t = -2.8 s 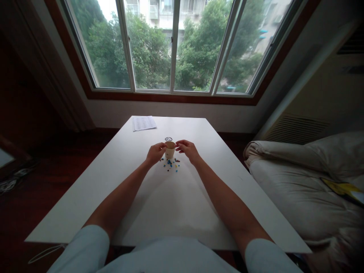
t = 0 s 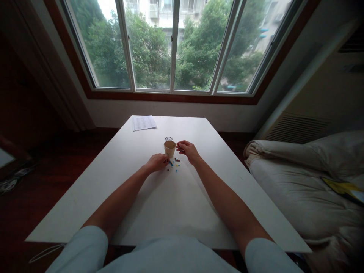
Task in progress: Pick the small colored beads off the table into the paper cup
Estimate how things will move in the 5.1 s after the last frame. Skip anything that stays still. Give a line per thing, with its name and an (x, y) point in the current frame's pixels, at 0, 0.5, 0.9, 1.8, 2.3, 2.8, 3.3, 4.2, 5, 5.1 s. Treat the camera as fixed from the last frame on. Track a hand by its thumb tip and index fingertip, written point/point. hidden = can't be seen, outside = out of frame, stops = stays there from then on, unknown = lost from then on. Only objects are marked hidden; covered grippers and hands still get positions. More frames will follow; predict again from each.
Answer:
small colored bead: hidden hidden (172, 162) (169, 151) (168, 144) hidden hidden hidden hidden hidden
left hand: (168, 163)/(168, 163) (172, 166)/(171, 165) (170, 165)/(171, 165) (170, 154)/(171, 154) (169, 145)/(168, 145) (167, 146)/(168, 141) (171, 156)/(171, 158) (170, 162)/(172, 160) stops
right hand: (179, 144)/(178, 145) (183, 147)/(182, 147) (184, 148)/(183, 148) (184, 149)/(183, 150) (183, 149)/(183, 150) (183, 149)/(183, 150) (179, 155)/(180, 156) (180, 159)/(179, 159) stops

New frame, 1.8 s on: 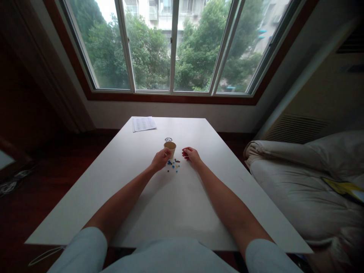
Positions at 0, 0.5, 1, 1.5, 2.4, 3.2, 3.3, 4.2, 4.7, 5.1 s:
small colored bead: (169, 152) (168, 145) hidden hidden hidden hidden hidden hidden hidden hidden
left hand: (170, 155)/(171, 155) (169, 146)/(168, 146) (167, 147)/(168, 142) (171, 157)/(171, 160) (170, 163)/(172, 161) (170, 161)/(171, 162) (169, 161)/(170, 162) (173, 163)/(174, 161) stops
right hand: (184, 150)/(183, 151) (184, 150)/(183, 151) (183, 150)/(183, 151) (179, 156)/(180, 157) (181, 160)/(179, 160) (182, 160)/(181, 159) stops

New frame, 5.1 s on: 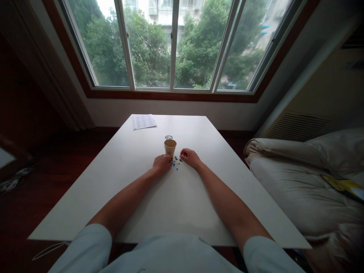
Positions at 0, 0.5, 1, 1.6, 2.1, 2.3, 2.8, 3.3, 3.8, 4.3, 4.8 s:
small colored bead: hidden hidden (172, 160) (170, 152) (170, 147) (167, 146) (168, 141) hidden hidden hidden hidden
left hand: (173, 161)/(173, 160) (169, 160)/(172, 158) (172, 161)/(174, 160) (171, 155)/(171, 156) (169, 149)/(170, 149) (168, 148)/(169, 147) (167, 145)/(170, 140) (166, 145)/(169, 139) (162, 148)/(165, 148) (165, 158)/(168, 157) (168, 159)/(170, 158)
right hand: (182, 157)/(182, 156) (182, 156)/(182, 156) (182, 156)/(182, 156) (183, 154)/(183, 153) (180, 149)/(179, 147) (180, 148)/(179, 147) (180, 148)/(179, 147) (178, 149)/(178, 147) (175, 147)/(176, 145) (177, 142)/(175, 138) (179, 142)/(178, 142)

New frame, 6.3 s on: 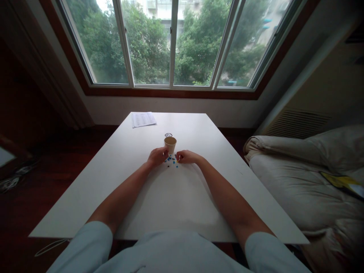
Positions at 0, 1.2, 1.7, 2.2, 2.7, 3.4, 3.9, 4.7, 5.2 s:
small colored bead: (167, 152) (169, 147) (169, 146) (169, 145) (171, 141) hidden hidden hidden hidden
small colored bead: (177, 157) (176, 143) (172, 142) hidden hidden hidden hidden hidden hidden
left hand: (167, 154)/(168, 153) (169, 148)/(169, 147) (169, 147)/(169, 146) (166, 146)/(170, 146) (167, 143)/(169, 139) (168, 145)/(171, 141) (165, 156)/(167, 157) (164, 160)/(165, 161) (166, 156)/(168, 157)
right hand: (181, 162)/(178, 161) (178, 142)/(179, 140) (178, 141)/(176, 139) (182, 140)/(180, 139) (182, 140)/(181, 140) (179, 143)/(179, 144) (180, 161)/(179, 160) (179, 162)/(178, 161) (177, 159)/(176, 158)

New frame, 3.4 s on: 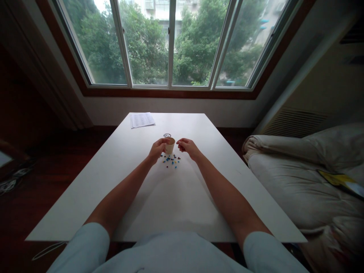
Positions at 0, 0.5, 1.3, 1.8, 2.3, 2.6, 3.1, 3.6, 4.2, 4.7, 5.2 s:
small colored bead: hidden hidden hidden (166, 153) (169, 148) (167, 144) (165, 140) hidden hidden hidden hidden
small colored bead: hidden hidden hidden (174, 154) (174, 151) (173, 148) (174, 148) (173, 146) (169, 142) hidden hidden
left hand: (167, 145)/(170, 142) (164, 156)/(166, 158) (162, 161)/(164, 162) (164, 156)/(166, 157) (168, 151)/(169, 151) (168, 144)/(168, 143) (166, 142)/(167, 139) (165, 142)/(166, 138) (159, 141)/(161, 139) (154, 146)/(156, 146) (162, 151)/(162, 153)
right hand: (178, 143)/(177, 144) (178, 161)/(178, 160) (177, 162)/(176, 161) (175, 159)/(175, 158) (176, 156)/(175, 155) (176, 154)/(173, 151) (176, 150)/(173, 152) (175, 149)/(172, 149) (173, 143)/(170, 141) (175, 137)/(170, 138) (176, 141)/(173, 141)

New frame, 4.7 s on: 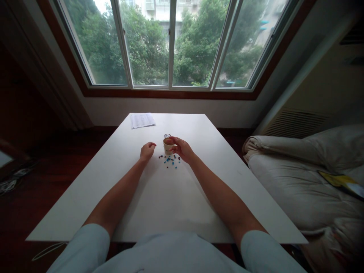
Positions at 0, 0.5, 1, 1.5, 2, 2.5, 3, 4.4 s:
small colored bead: hidden hidden hidden hidden hidden (168, 157) (168, 153) (165, 144)
left hand: (154, 147)/(156, 146) (162, 151)/(162, 153) (168, 157)/(170, 157) (168, 158)/(169, 157) (168, 157)/(169, 157) (168, 157)/(169, 157) (168, 154)/(169, 154) (165, 148)/(166, 147)
right hand: (174, 138)/(169, 138) (176, 142)/(173, 141) (175, 155)/(175, 153) (176, 155)/(175, 155) (175, 154)/(174, 155) (175, 154)/(175, 155) (174, 154)/(174, 155) (178, 146)/(178, 147)

